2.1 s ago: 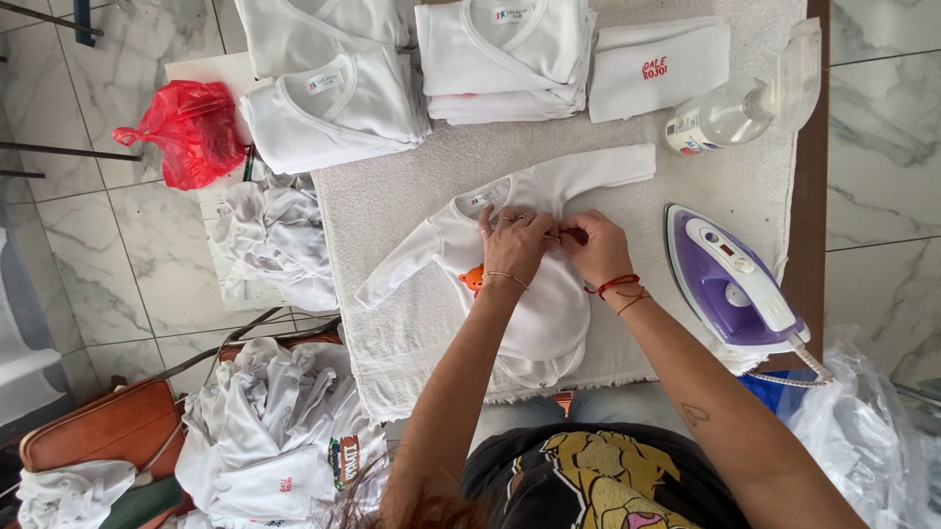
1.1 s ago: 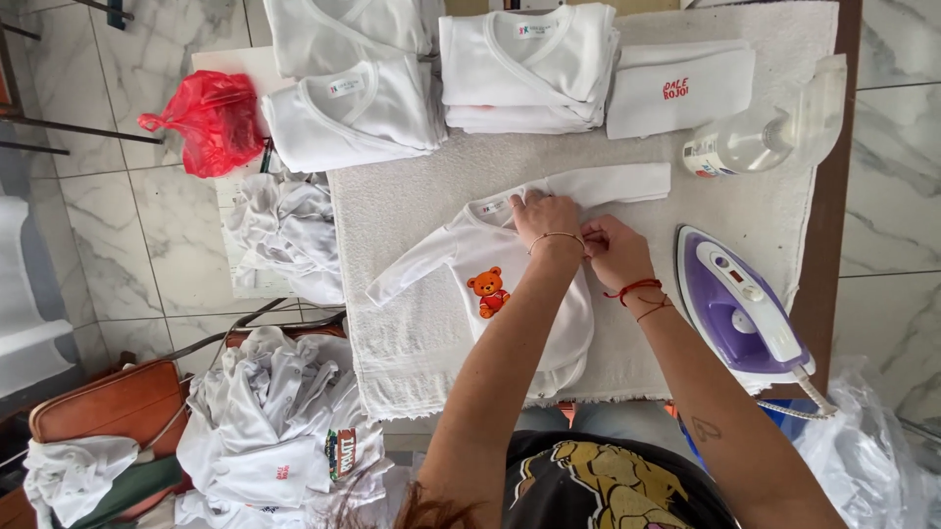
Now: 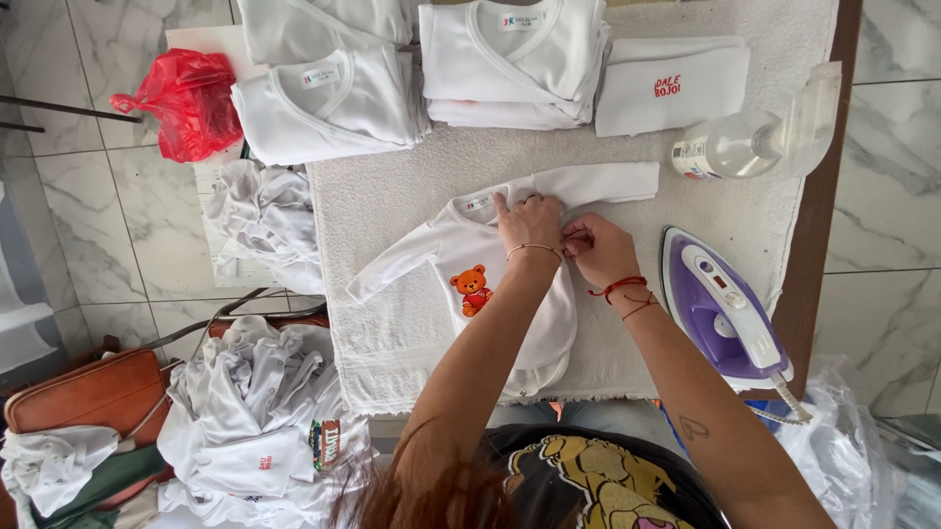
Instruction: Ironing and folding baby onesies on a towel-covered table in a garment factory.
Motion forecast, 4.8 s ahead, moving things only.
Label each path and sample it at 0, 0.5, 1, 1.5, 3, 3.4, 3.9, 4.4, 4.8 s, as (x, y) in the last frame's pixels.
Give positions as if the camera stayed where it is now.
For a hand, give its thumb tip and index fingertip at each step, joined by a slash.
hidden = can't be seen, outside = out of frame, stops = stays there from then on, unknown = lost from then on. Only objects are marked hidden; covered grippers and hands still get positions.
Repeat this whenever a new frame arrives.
purple and white steam iron: (720, 306) (720, 306) (720, 306) (720, 306) (720, 306) (720, 306) (718, 308) (370, 246) (377, 252)
left hand: (545, 220)/(551, 215) (550, 229)/(544, 226) (548, 246)/(539, 235) (549, 238)/(540, 233) (341, 287)/(318, 279) (384, 278)/(384, 258) (392, 306)/(331, 290) (362, 366)/(322, 350) (351, 366)/(313, 347)
right hand: (571, 244)/(564, 233) (569, 250)/(561, 239) (549, 244)/(556, 239) (553, 242)/(559, 239) (393, 257)/(387, 235) (400, 287)/(381, 247) (670, 318)/(719, 299) (317, 300)/(295, 273) (334, 303)/(302, 282)

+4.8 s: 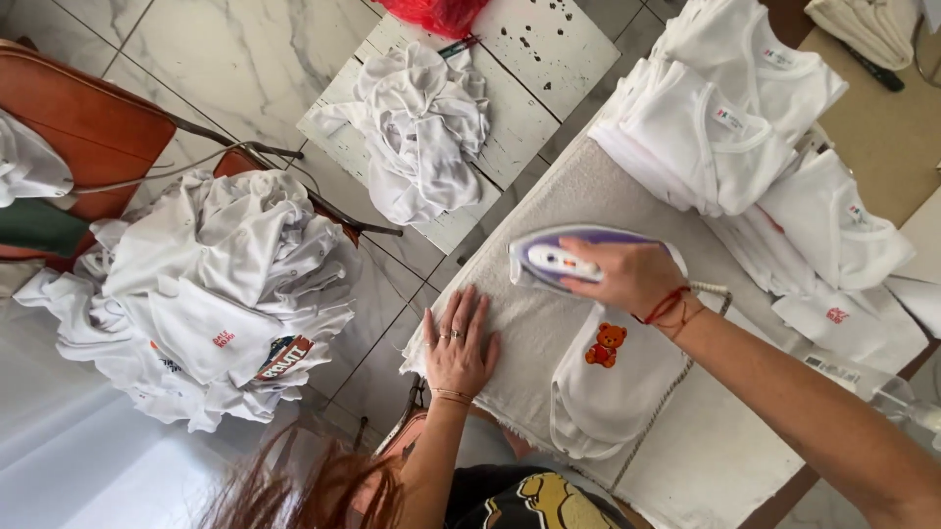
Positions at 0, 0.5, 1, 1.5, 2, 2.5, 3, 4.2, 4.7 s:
purple and white steam iron: (595, 262) (590, 267) (578, 259) (613, 258) (742, 472) (751, 477) stops
left hand: (496, 336)/(489, 296) (492, 335)/(478, 293) (490, 332)/(477, 292) (496, 351)/(484, 312) (561, 280)/(557, 275) (590, 433)/(596, 425) (620, 429)/(623, 423) (639, 411)/(631, 394) (611, 415)/(614, 398)
right hand: (565, 281)/(558, 244) (559, 292)/(545, 254) (548, 282)/(539, 241) (576, 282)/(591, 240) (776, 479)/(785, 470) (594, 480)/(603, 466) (631, 452)/(629, 455) (637, 419)/(646, 415) (636, 410)/(640, 416)

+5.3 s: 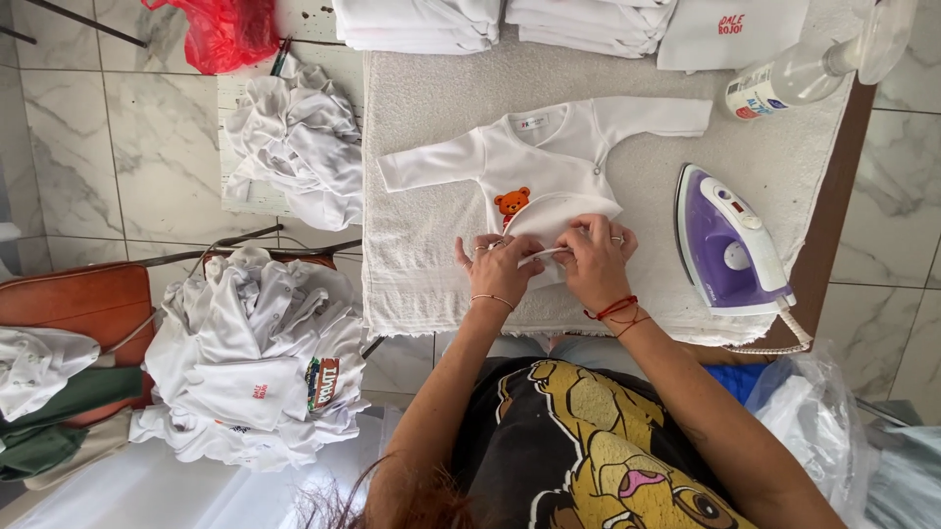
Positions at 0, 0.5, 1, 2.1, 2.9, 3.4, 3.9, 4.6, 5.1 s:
left hand: (540, 265)/(534, 252) (528, 251)/(526, 251) (528, 250)/(524, 250) (536, 288)/(530, 279) (523, 272)/(527, 265) (536, 261)/(534, 259) (524, 275)/(521, 283) (540, 289)/(526, 286) (578, 365)/(579, 297)
right hand: (552, 253)/(564, 250) (532, 258)/(543, 256) (528, 257)/(536, 243) (579, 280)/(589, 267) (603, 249)/(602, 251) (617, 243)/(621, 251) (588, 252)/(608, 254) (570, 291)/(577, 288) (724, 243)/(785, 220)

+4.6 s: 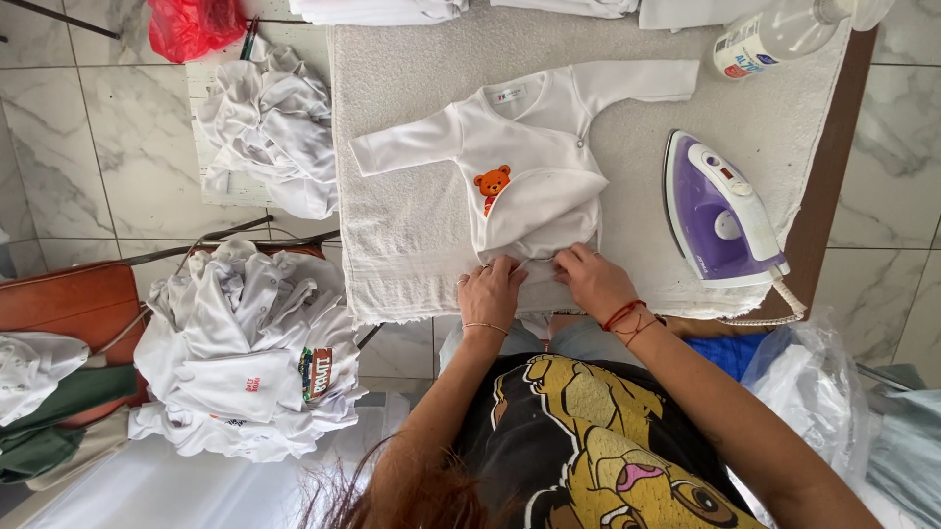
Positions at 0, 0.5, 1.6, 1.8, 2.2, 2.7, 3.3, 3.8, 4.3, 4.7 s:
purple and white steam iron: (720, 210) (720, 210) (628, 301) (586, 300) (585, 306) (577, 308) (722, 271) (717, 218) (717, 218) (701, 208)
left hand: (525, 273)/(511, 270) (567, 348)/(564, 279) (458, 287)/(458, 282) (468, 285)/(466, 281) (468, 286)/(467, 283) (456, 255)/(457, 251) (529, 226)/(530, 219) (461, 125)/(446, 106) (509, 137)/(513, 127) (501, 130)/(476, 79)
right hand: (555, 273)/(562, 270) (712, 217)/(774, 189) (597, 320)/(599, 280) (556, 320)/(557, 279) (556, 326)/(556, 285) (550, 328)/(546, 287) (711, 261)/(733, 236) (611, 99)/(617, 95) (612, 146)/(620, 106) (684, 204)/(711, 183)

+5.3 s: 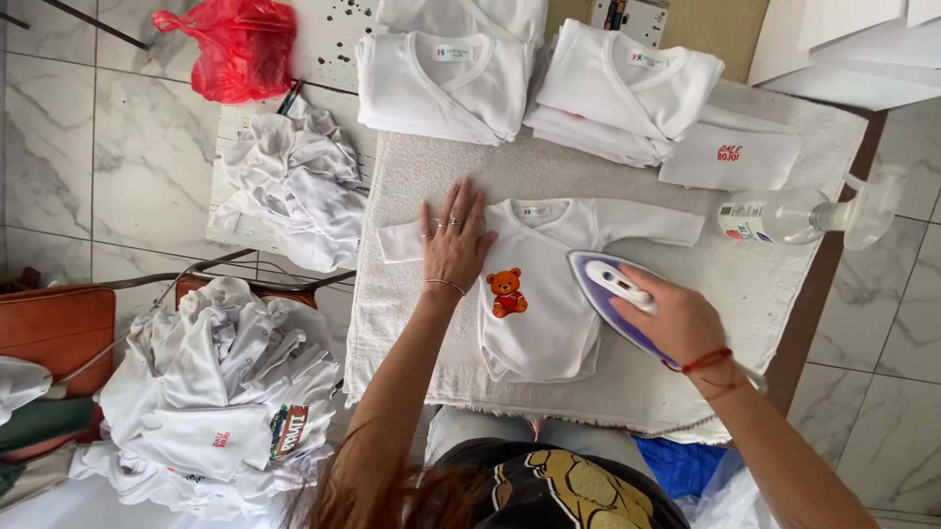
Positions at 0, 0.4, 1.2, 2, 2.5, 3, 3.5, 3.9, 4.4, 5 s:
white baby onesie with orange bear print: (540, 289) (539, 288) (536, 291) (518, 298) (512, 300) (507, 296) (511, 306) (511, 288) (520, 324) (508, 288)
purple and white steam iron: (629, 304) (722, 354) stops
left hand: (494, 230)/(480, 191) (422, 254)/(405, 233) (303, 342)/(286, 335) (565, 365)/(590, 339) (508, 373)/(488, 357) (500, 362)/(504, 360) (462, 350)/(452, 324) (479, 254)/(457, 240) (478, 386)/(496, 383) (454, 287)/(451, 295)
right hand: (617, 304)/(624, 267) (722, 301)/(733, 288) (815, 251)/(782, 244) (635, 403)/(614, 398) (567, 414)/(559, 404) (542, 389)/(528, 374) (586, 344)/(603, 300) (525, 239)/(546, 227) (578, 364)/(559, 353) (542, 290)/(547, 280)

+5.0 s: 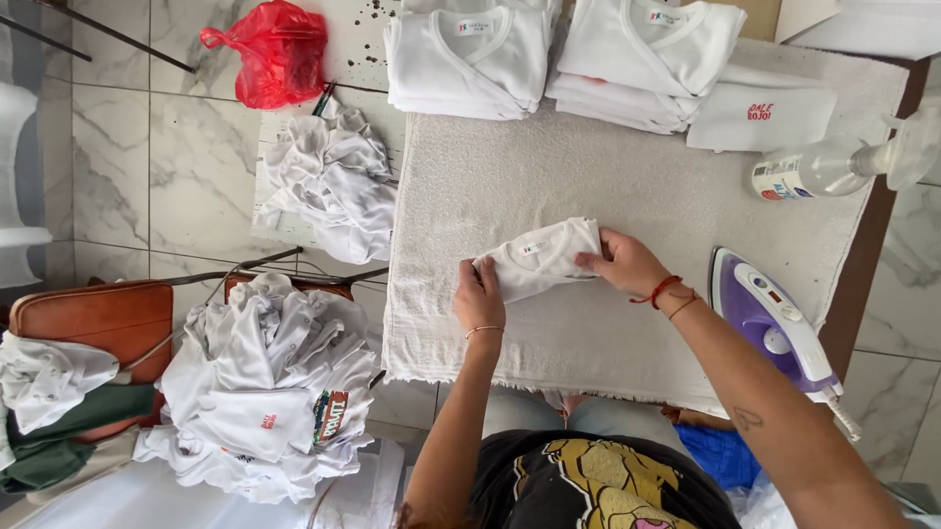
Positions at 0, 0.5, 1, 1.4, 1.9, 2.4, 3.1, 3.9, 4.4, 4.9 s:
white baby onesie with orange bear print: (540, 259) (526, 264) (558, 233) (659, 46) (646, 39) (638, 30) outside outside outside outside
stack of folded white onesies with orange prints: (644, 59) (644, 59) (644, 59) (644, 59) (644, 59) (646, 52) outside outside outside outside
crumpled white baby onesie: (331, 187) (331, 187) (331, 187) (331, 187) (331, 187) (331, 187) (331, 187) (331, 187) (330, 185) (310, 170)
left hand: (487, 260)/(483, 269) (492, 259)/(473, 257) (523, 234)/(502, 243) (600, 15)/outside (535, 156)/(542, 108) (519, 285)/(526, 270) (573, 223)/(585, 200) (570, 220)/(577, 189) (349, 231)/(350, 224) (301, 195)/(300, 213)
right hand: (574, 258)/(578, 249) (553, 260)/(555, 223) (593, 219)/(613, 208) (709, 35)/(742, 38) (725, 8)/(768, 3) (611, 123)/(625, 5) (669, 6)/outside outside (582, 29)/(571, 29) (460, 273)/(450, 258)

